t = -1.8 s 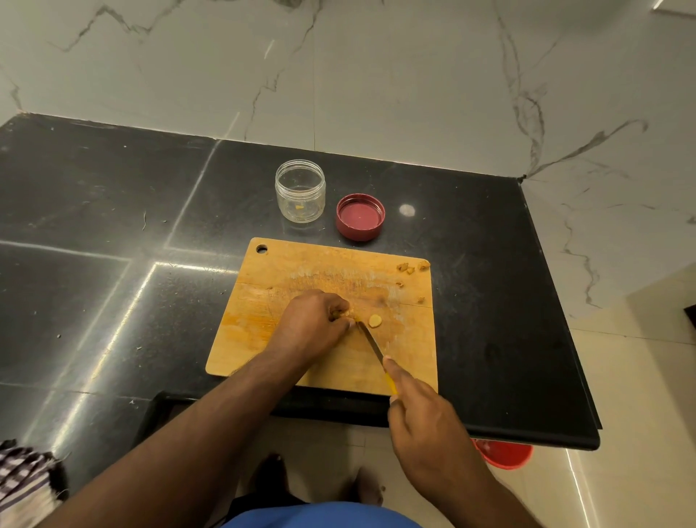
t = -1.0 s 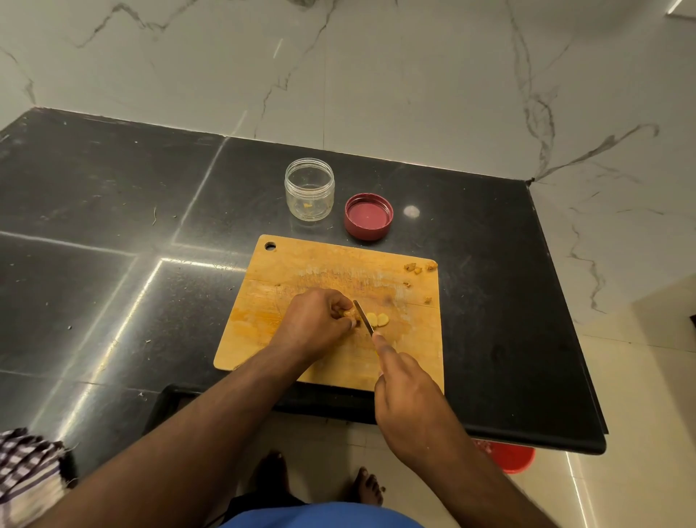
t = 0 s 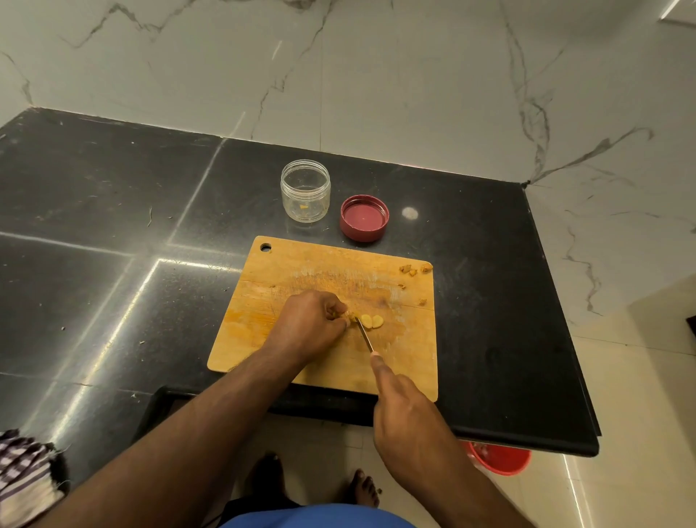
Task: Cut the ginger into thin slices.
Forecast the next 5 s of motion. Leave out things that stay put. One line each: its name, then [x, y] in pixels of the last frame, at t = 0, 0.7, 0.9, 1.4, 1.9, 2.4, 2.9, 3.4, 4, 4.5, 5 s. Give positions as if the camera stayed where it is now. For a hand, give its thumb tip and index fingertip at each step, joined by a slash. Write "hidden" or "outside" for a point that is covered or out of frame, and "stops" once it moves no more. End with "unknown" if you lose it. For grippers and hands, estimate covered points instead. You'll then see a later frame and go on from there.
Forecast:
yellow-handled knife: [370, 346] [390, 346] [384, 342] [387, 341] [355, 329] [351, 327] [359, 345] [385, 339] [352, 326] [348, 321] [358, 344]
left hand: [346, 316]/[343, 302] [344, 318]/[350, 295] [347, 318]/[360, 294] [339, 319]/[338, 301] [340, 318]/[340, 304] [338, 318]/[340, 306] [338, 315]/[338, 303] stops
right hand: [376, 390]/[373, 339] [400, 373]/[393, 330] [397, 372]/[389, 328] [396, 372]/[389, 326] [362, 369]/[357, 321] [360, 366]/[352, 321] [366, 391]/[363, 339] [390, 372]/[386, 324] [360, 362]/[354, 317] [357, 356]/[350, 314] [364, 391]/[362, 339]

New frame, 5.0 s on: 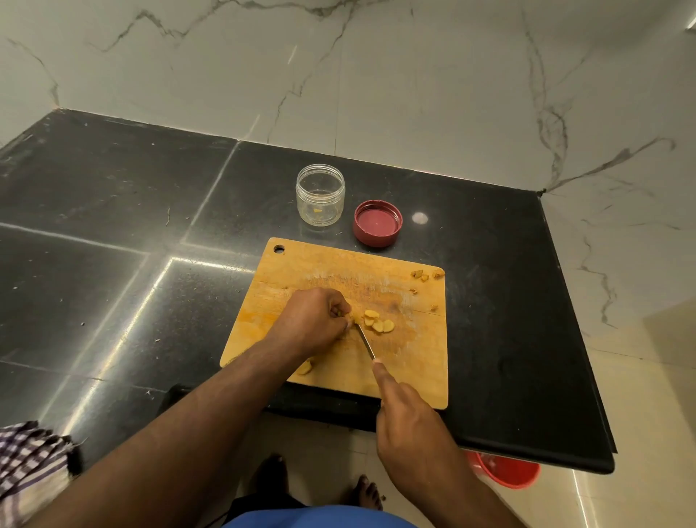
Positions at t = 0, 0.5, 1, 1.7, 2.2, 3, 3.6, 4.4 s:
yellow-handled knife: [370, 349] [385, 342] [361, 325] [354, 320] [388, 350] [401, 347] [394, 366] [398, 364]
piece of ginger root: [352, 316] [347, 316] [346, 313] [347, 313] [344, 305] [313, 291] [319, 286] [348, 302]
pile of thin ginger slices: [378, 322] [378, 322] [378, 322] [378, 322] [378, 322] [328, 339] [311, 345] [311, 352]
left hand: [347, 317]/[349, 304] [343, 320]/[347, 305] [342, 317]/[347, 305] [341, 315]/[346, 308] [340, 310]/[346, 295] [314, 292]/[314, 281] [322, 286]/[321, 274] [356, 314]/[357, 295]
right hand: [376, 397]/[374, 345] [388, 373]/[387, 326] [367, 362]/[363, 318] [366, 357]/[357, 314] [397, 385]/[389, 339] [404, 376]/[402, 334] [395, 401]/[395, 354] [409, 394]/[402, 353]

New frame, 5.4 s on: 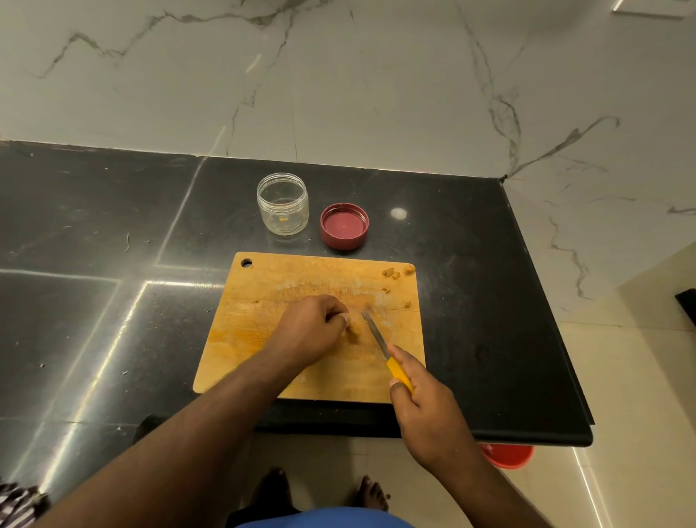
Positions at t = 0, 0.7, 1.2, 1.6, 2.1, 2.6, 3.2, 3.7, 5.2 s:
yellow-handled knife: [386, 353] [383, 358] [380, 361] [379, 355] [375, 353] [378, 367] [394, 357] [410, 352] [400, 355]
left hand: [344, 312]/[348, 311] [357, 333]/[353, 320] [353, 330]/[352, 306] [353, 326]/[354, 311] [352, 325]/[353, 311] [354, 327]/[356, 307] [350, 330]/[344, 318] [347, 317]/[351, 301] [342, 317]/[346, 308]
right hand: [394, 379]/[388, 340] [392, 383]/[385, 344] [386, 385]/[382, 345] [384, 386]/[382, 340] [380, 384]/[378, 340] [387, 404]/[385, 357] [410, 388]/[402, 346] [426, 381]/[420, 339] [409, 386]/[407, 344]

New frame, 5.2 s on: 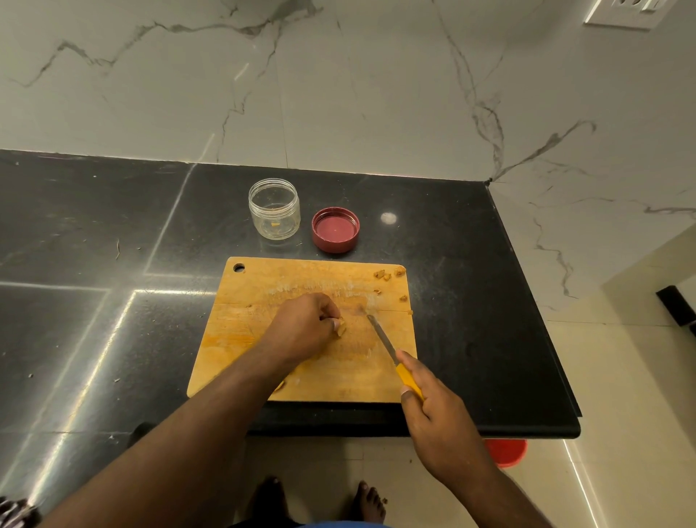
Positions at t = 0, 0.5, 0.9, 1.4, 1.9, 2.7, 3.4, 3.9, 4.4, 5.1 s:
yellow-handled knife: [393, 354] [384, 355] [376, 357] [357, 344] [350, 341] [342, 328] [362, 346] [344, 335] [340, 329] [364, 352]
right hand: [402, 384]/[399, 343] [394, 384]/[388, 344] [384, 383]/[379, 342] [366, 377]/[362, 334] [360, 378]/[353, 334] [357, 367]/[346, 325] [371, 381]/[367, 336] [354, 374]/[347, 329] [353, 365]/[341, 324] [375, 383]/[368, 337]

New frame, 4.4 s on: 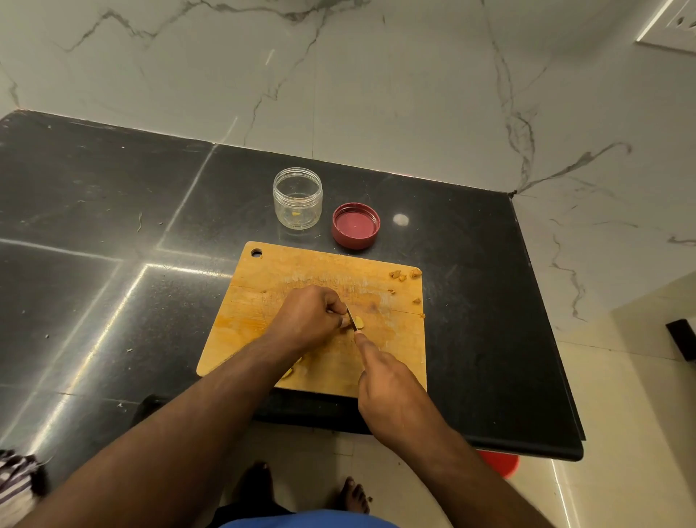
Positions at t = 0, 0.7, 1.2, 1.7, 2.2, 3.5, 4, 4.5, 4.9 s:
yellow-handled knife: [355, 326] [377, 351] [360, 334] [355, 326] [362, 350] [359, 365] [374, 352] [371, 343] [358, 332]
piece of ginger root: [347, 319] [344, 321] [344, 318] [344, 318] [345, 318] [320, 299] [345, 317] stops
left hand: [344, 317]/[348, 313] [343, 318]/[346, 309] [342, 317]/[346, 310] [340, 315]/[346, 312] [341, 314]/[347, 310] [323, 309]/[330, 294] [347, 315]/[345, 303] [345, 318]/[345, 309] [343, 318]/[345, 311]
right hand: [363, 362]/[355, 321] [386, 383]/[383, 336] [364, 370]/[364, 324] [364, 362]/[358, 321] [366, 391]/[366, 345] [372, 393]/[365, 348] [380, 377]/[376, 338] [375, 370]/[374, 330] [365, 369]/[363, 327]

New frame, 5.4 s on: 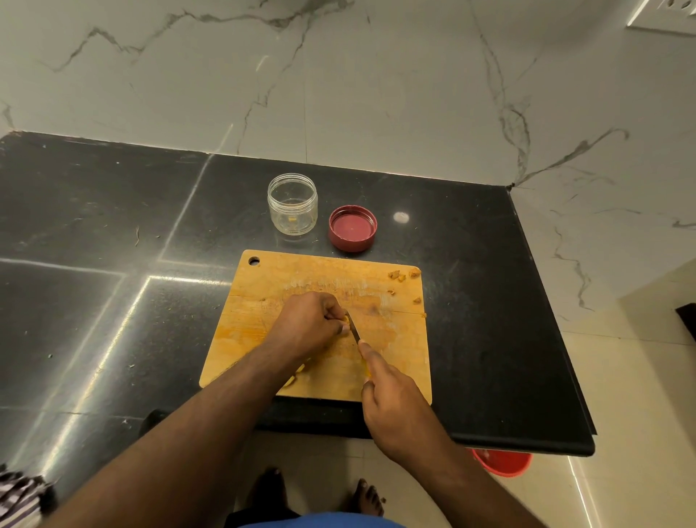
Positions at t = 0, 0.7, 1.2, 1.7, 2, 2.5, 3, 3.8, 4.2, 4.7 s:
yellow-handled knife: [357, 336] [371, 347] [360, 343] [356, 334] [353, 331] [352, 334] [383, 359] [357, 346] [355, 369] [357, 388]
left hand: [344, 322]/[344, 316] [345, 325]/[344, 315] [342, 324]/[344, 315] [340, 322]/[342, 319] [342, 322]/[343, 321] [341, 320]/[341, 316] [321, 313]/[338, 311] [282, 318]/[290, 304] [291, 356]/[281, 312] [287, 360]/[273, 322]
right hand: [364, 373]/[360, 331] [376, 380]/[374, 335] [365, 375]/[363, 332] [366, 365]/[358, 326] [363, 370]/[356, 328] [359, 375]/[355, 333] [390, 391]/[381, 347] [365, 368]/[355, 328] [364, 394]/[354, 350] [362, 412]/[352, 366]

